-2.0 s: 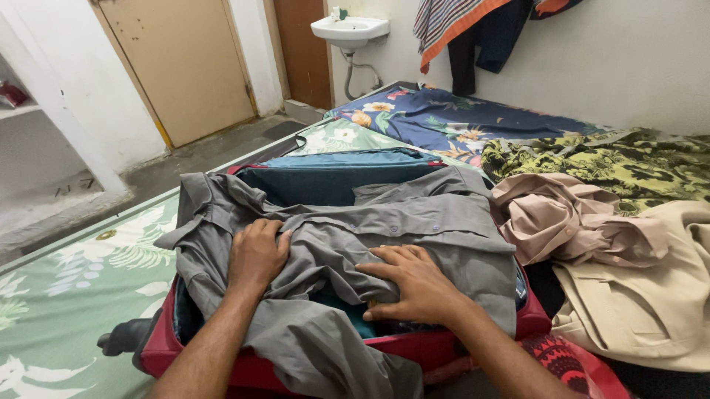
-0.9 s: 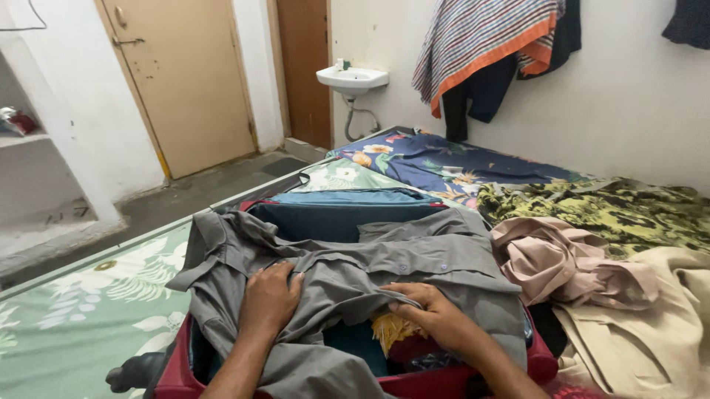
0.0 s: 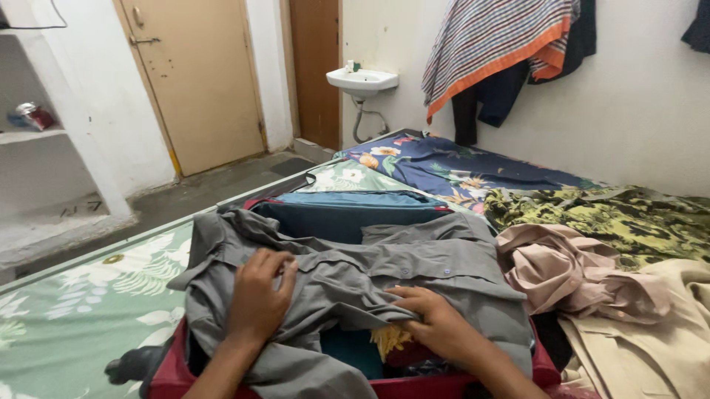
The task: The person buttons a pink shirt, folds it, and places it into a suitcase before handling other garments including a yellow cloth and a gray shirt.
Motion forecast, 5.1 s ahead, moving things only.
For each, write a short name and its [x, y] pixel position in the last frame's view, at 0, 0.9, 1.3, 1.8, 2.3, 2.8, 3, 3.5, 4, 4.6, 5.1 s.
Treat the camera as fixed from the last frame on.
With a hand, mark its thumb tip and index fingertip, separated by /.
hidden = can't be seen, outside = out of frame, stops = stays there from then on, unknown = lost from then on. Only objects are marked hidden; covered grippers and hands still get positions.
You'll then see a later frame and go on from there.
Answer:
gray button-up shirt: [355, 283] [346, 289] [352, 295] [355, 297] [369, 308] [354, 304] [351, 304] [353, 308] [349, 308] stops
left hand: [299, 272]/[292, 264] [273, 374]/[273, 360] [305, 322]/[295, 319] [325, 351]/[308, 297] [386, 298]/[366, 277] [470, 282]/[461, 279] [462, 276]/[457, 274] [473, 277]/[467, 273] [458, 275]/[456, 279] stops
right hand: [396, 325]/[384, 309] [483, 325]/[481, 296] [508, 294]/[509, 279] [547, 329]/[538, 317] [475, 254]/[465, 248] [506, 258]/[513, 252] [506, 260]/[515, 257] [499, 269]/[496, 263] [487, 269]/[483, 264] [463, 287]/[471, 281] [466, 287]/[467, 282]

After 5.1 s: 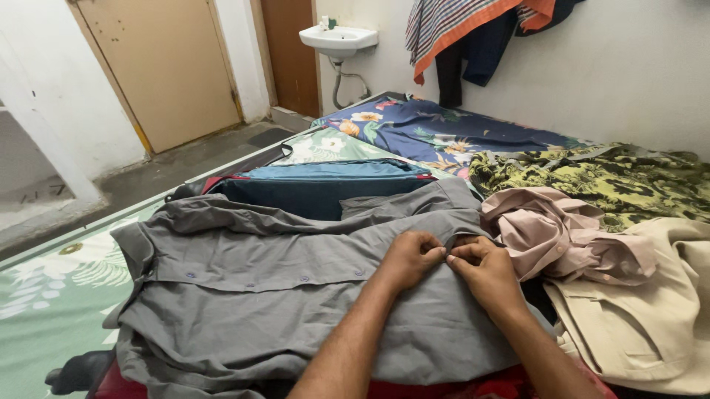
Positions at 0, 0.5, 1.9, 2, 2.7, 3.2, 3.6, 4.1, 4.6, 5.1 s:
gray button-up shirt: [325, 288] [312, 285] [329, 289] [329, 289] [327, 287] [341, 296] [347, 294] [344, 293] [345, 297] [345, 299]
left hand: [441, 251]/[439, 249] [375, 215]/[377, 215] [391, 256]/[393, 254] [391, 255]/[394, 253] [388, 247]/[388, 244] [376, 246]/[360, 241] [357, 264]/[354, 257] [349, 256]/[348, 252] [349, 268]/[356, 257] [346, 265]/[355, 258]
right hand: [449, 259]/[450, 254] [440, 257]/[443, 251] [404, 269]/[411, 263] [406, 268]/[411, 263] [406, 271]/[404, 263] [405, 259]/[410, 256] [404, 263]/[409, 255] [354, 272]/[363, 266] [361, 273]/[361, 265] [363, 272]/[360, 270]

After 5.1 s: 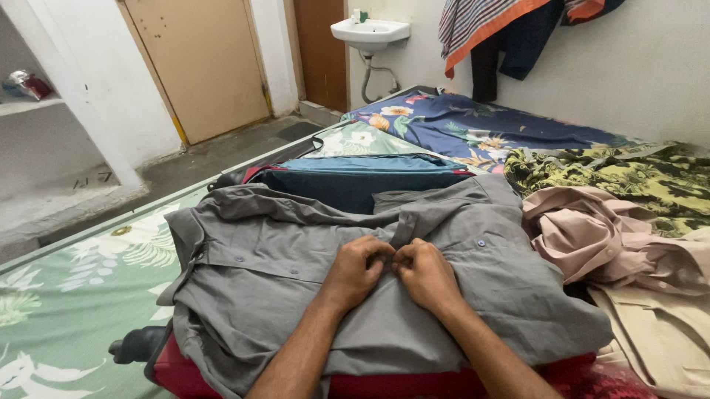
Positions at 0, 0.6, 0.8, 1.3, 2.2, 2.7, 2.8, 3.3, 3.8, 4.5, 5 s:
gray button-up shirt: [380, 292] [381, 290] [370, 290] [371, 284] [339, 290] [338, 293] [333, 297] [340, 293] [341, 292] [329, 289] [332, 298]
left hand: [382, 258]/[392, 251] [377, 251]/[386, 239] [366, 233]/[368, 214] [347, 282]/[342, 266] [342, 258]/[337, 262] [342, 259]/[337, 261] [341, 258]/[338, 261] [341, 260]/[339, 258] [340, 262]/[340, 259] [319, 237]/[317, 234] [316, 273]/[307, 263]
right hand: [398, 265]/[395, 264] [395, 267]/[394, 261] [385, 269]/[397, 266] [395, 264]/[383, 255] [346, 267]/[350, 266] [344, 265]/[355, 268] [339, 273]/[354, 272] [346, 270]/[351, 272] [345, 270]/[347, 268] [340, 276]/[346, 265] [338, 273]/[339, 270]

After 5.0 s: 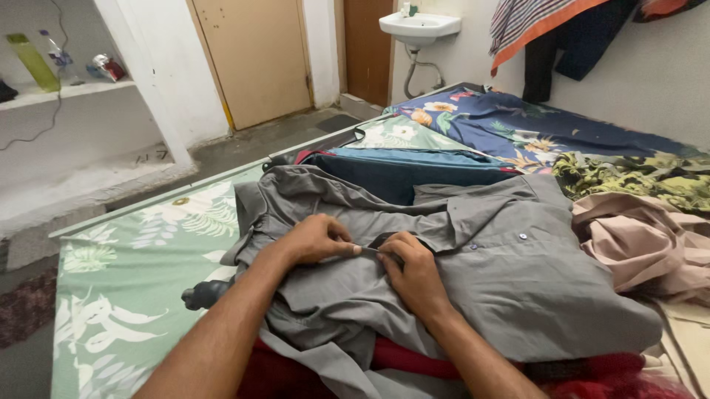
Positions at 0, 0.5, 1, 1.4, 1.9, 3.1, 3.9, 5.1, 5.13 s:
gray button-up shirt: [372, 279] [364, 274] [363, 275] [417, 269] [399, 277] [394, 277] [384, 275] [415, 269] [416, 271]
left hand: [357, 253]/[348, 244] [349, 231]/[346, 232] [352, 235]/[350, 229] [348, 235]/[351, 229] [388, 248]/[384, 235] [379, 237]/[378, 234] [346, 253]/[340, 239] [339, 236]/[344, 217] [339, 236]/[344, 217]
right hand: [379, 256]/[381, 252] [378, 257]/[373, 250] [372, 255]/[369, 246] [341, 252]/[350, 236] [398, 249]/[399, 241] [393, 254]/[384, 244] [397, 257]/[383, 242] [351, 245]/[349, 238] [352, 245]/[349, 238]

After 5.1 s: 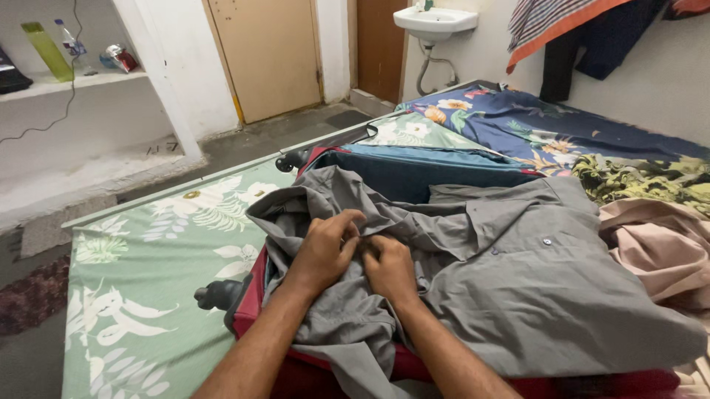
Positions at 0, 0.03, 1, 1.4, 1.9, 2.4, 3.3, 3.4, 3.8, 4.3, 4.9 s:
gray button-up shirt: [433, 277] [433, 278] [437, 278] [436, 277] [436, 278] [442, 279] [435, 277] [435, 276] [437, 277] [438, 277] [450, 276]
left hand: [355, 241]/[362, 221] [355, 240]/[361, 221] [351, 226]/[353, 213] [335, 220]/[312, 213] [332, 219]/[313, 190] [343, 240]/[332, 200] [347, 248]/[348, 202] [347, 248]/[348, 203] [347, 251]/[350, 198] [351, 253]/[356, 229] [313, 220]/[323, 210]
right hand: [366, 249]/[364, 242] [366, 250]/[363, 242] [368, 253]/[367, 242] [365, 255]/[365, 244] [371, 255]/[365, 246] [368, 250]/[369, 240] [359, 251]/[360, 248] [359, 250]/[360, 250] [364, 249]/[362, 250] [367, 243]/[361, 250] [411, 226]/[408, 229]

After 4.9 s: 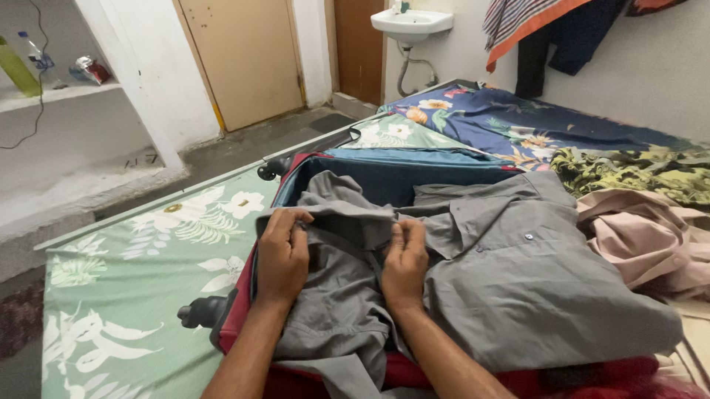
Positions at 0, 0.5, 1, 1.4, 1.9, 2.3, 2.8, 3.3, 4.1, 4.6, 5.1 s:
gray button-up shirt: [438, 274] [416, 277] [434, 277] [432, 271] [460, 206] [437, 276] [430, 287] [427, 290] [418, 260] [436, 130] [428, 261]
left hand: [298, 225]/[309, 215] [307, 245]/[316, 205] [329, 250]/[311, 190] [341, 249]/[327, 219] [295, 151]/[308, 139] [279, 348]/[304, 307] [308, 251]/[347, 213] [290, 183]/[302, 169] [304, 151]/[287, 144] [283, 17]/outside [270, 275]/[273, 274]
right hand: [398, 226]/[395, 229] [421, 213]/[436, 189] [460, 270]/[465, 240] [521, 246]/[514, 240] [653, 124]/[614, 112] [625, 284]/[589, 274] [495, 238]/[476, 216] [476, 255]/[450, 210] [501, 206]/[482, 200] outside [657, 273]/[635, 265]

